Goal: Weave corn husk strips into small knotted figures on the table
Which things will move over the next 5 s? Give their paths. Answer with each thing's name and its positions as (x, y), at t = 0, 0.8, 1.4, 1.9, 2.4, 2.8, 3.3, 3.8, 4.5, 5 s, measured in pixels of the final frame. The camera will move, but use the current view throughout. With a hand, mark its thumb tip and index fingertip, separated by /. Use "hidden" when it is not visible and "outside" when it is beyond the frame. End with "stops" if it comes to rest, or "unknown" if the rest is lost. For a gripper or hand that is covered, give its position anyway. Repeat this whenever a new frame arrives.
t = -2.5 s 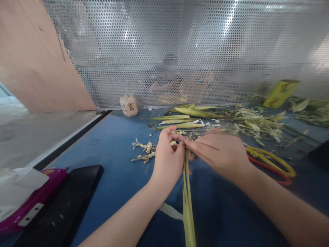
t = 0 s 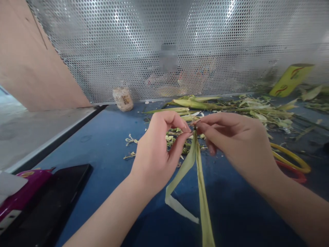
knotted bunch of long corn husk strips: (198, 161) (188, 166) (191, 169) (192, 169) (193, 171) (192, 171) (192, 171) stops
left hand: (184, 134)/(182, 127) (189, 132)/(181, 97) (188, 131)/(170, 99) (188, 132)/(174, 106) (188, 134)/(174, 107) (190, 133)/(176, 109) (186, 129)/(174, 110) (189, 131)/(171, 105) (189, 135)/(174, 111) (188, 135)/(170, 110)
right hand: (199, 127)/(195, 127) (196, 135)/(191, 137) (192, 138)/(191, 143) (193, 138)/(191, 142) (191, 137)/(187, 140) (190, 138)/(185, 140) (190, 140)/(188, 142) (192, 140)/(187, 141) (192, 137)/(189, 140) (192, 138)/(190, 141)

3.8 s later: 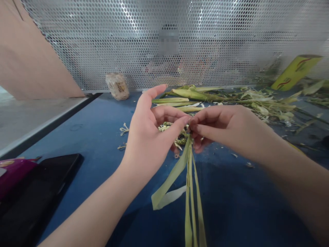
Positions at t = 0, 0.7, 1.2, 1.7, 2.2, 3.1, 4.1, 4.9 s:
knotted bunch of long corn husk strips: (190, 161) (188, 162) (188, 162) (190, 162) (182, 162) (186, 152) (175, 158) (187, 159)
left hand: (189, 118)/(169, 88) (190, 123)/(173, 96) (188, 124)/(168, 95) (185, 123)/(166, 97) (182, 123)/(165, 103) (173, 117)/(160, 110) (179, 120)/(163, 111) (188, 116)/(176, 113)
right hand: (192, 128)/(186, 130) (193, 126)/(189, 128) (192, 127)/(190, 130) (192, 126)/(192, 129) (186, 128)/(186, 129) (181, 122)/(189, 135) (176, 131)/(185, 142) (190, 128)/(198, 135)

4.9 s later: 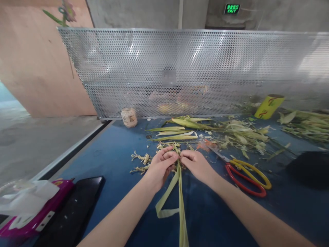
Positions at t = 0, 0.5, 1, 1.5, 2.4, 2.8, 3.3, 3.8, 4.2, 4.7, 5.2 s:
knotted bunch of long corn husk strips: (180, 182) (180, 183) (171, 179) (175, 178) (177, 175) (176, 177) (176, 179) (177, 179) (176, 174) (180, 177) (179, 177)
left hand: (180, 153)/(174, 148) (179, 153)/(168, 149) (173, 149)/(164, 147) (175, 155)/(169, 151) (178, 154)/(168, 150) (179, 156)/(169, 149) (180, 156)/(171, 151) (181, 155)/(172, 150) (176, 155)/(167, 149) (178, 166)/(185, 161) (175, 166)/(182, 161)
right hand: (182, 159)/(187, 165) (181, 158)/(185, 164) (182, 157)/(178, 156) (182, 161)/(176, 158) (184, 157)/(184, 157) (182, 162)/(178, 166) (180, 164)/(181, 167) (186, 164)/(180, 163) (187, 154)/(184, 154) (190, 157)/(183, 155) (191, 158)/(185, 157)

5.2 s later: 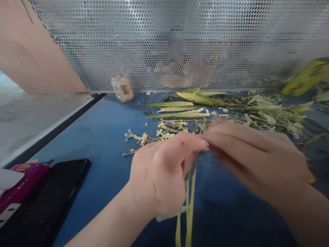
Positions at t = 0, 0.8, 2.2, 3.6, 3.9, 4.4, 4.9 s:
knotted bunch of long corn husk strips: (192, 173) (195, 175) (192, 174) (181, 142) (183, 147) (195, 145) (196, 146)
left hand: (186, 154)/(200, 148) (192, 159)/(208, 149) (192, 146)/(196, 125) (185, 144)/(177, 108) (190, 147)/(179, 105) (198, 155)/(193, 101) (194, 157)/(186, 111)
right hand: (216, 142)/(201, 141) (211, 150)/(203, 149) (205, 140)/(199, 144) (202, 133)/(202, 139) (204, 136)/(200, 119) (209, 135)/(238, 85) (213, 140)/(206, 133)

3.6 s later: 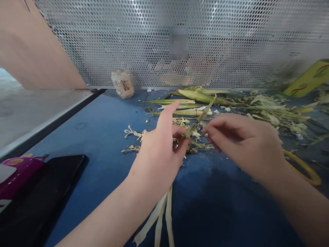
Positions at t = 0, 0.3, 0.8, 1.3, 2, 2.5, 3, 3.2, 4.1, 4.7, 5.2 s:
knotted bunch of long corn husk strips: (184, 139) (187, 144) (202, 140) (201, 142) (185, 156) (186, 168) (196, 161) (196, 158) (209, 163) (206, 165) (202, 164)
left hand: (189, 141)/(182, 102) (195, 144)/(185, 98) (204, 152)/(203, 90) (200, 154)/(192, 103) (206, 134)/(185, 103) (199, 131)/(175, 107) (194, 125)/(174, 116) (199, 122)/(168, 100) (204, 141)/(191, 82) (211, 137)/(190, 52) (198, 141)/(170, 62)
right hand: (207, 130)/(206, 136) (209, 132)/(207, 114) (216, 131)/(255, 73) (219, 136)/(213, 129) (217, 133)/(212, 135) (198, 146)/(193, 154) (204, 133)/(203, 140) (206, 128)/(208, 132) (207, 133)/(210, 144) (206, 138)/(208, 147) (206, 146)/(203, 142)

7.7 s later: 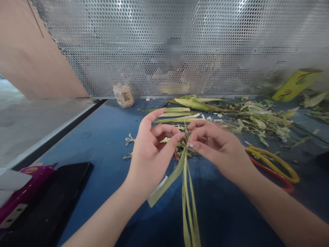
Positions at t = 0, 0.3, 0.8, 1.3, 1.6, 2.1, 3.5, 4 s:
knotted bunch of long corn husk strips: (185, 170) (188, 172) (190, 175) (190, 176) (196, 175) (197, 179) (205, 211) (206, 219)
left hand: (183, 134)/(167, 111) (181, 136)/(167, 120) (192, 150)/(191, 127) (192, 152)/(177, 100) (191, 148)/(181, 103) (191, 148)/(169, 108) unknown
right hand: (190, 142)/(190, 145) (192, 140)/(192, 146) (193, 147)/(192, 150) (193, 144)/(192, 148) (192, 146)/(192, 149) (190, 153)/(188, 150) (197, 148)/(197, 149) (201, 150)/(202, 151)

